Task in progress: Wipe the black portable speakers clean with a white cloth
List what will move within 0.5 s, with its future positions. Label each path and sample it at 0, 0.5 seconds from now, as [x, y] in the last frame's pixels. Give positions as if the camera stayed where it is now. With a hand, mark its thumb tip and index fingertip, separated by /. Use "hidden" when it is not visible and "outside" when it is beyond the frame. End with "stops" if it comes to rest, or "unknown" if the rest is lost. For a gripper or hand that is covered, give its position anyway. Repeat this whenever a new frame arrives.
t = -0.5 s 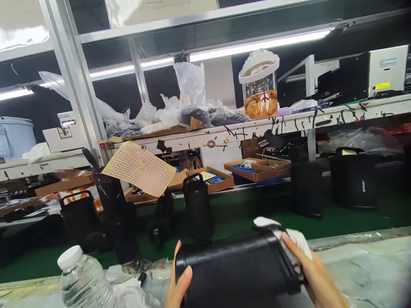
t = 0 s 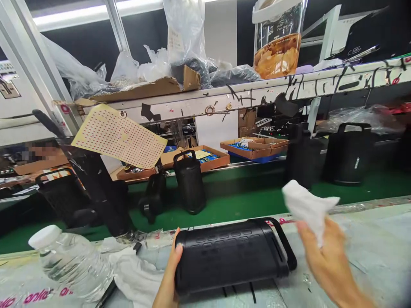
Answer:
white cloth: [308, 208] [272, 264]
right hand: [295, 221]/[295, 204] [284, 292]/[265, 258]

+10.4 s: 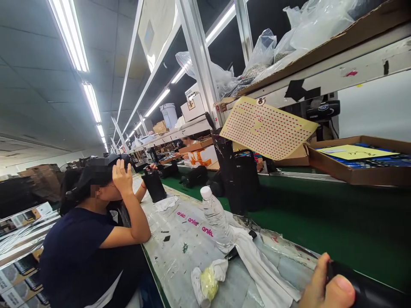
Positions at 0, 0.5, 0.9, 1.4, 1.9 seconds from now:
black portable speaker: [379, 293] [386, 298] outside outside outside
left hand: [131, 160]/[128, 154] [334, 267]/[333, 259] [335, 261]/[336, 256] [342, 253]/[368, 272] [325, 263]/[326, 258]

